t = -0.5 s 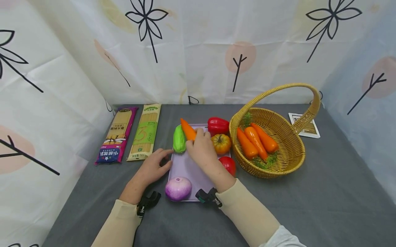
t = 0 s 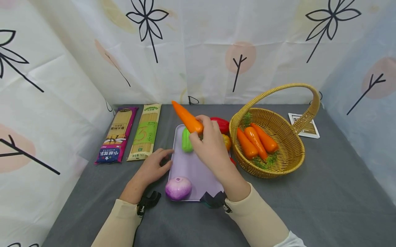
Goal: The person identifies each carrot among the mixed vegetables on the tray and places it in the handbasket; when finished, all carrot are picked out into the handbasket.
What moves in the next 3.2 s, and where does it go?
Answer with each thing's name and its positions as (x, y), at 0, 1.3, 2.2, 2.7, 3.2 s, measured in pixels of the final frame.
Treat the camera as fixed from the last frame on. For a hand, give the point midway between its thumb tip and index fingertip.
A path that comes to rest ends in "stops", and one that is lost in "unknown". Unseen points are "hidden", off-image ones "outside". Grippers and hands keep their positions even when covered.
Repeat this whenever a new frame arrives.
orange carrot: (188, 119) (264, 102) (322, 118) (307, 123) (281, 128)
right hand: (194, 126) (281, 113) (343, 126) (321, 129) (292, 132)

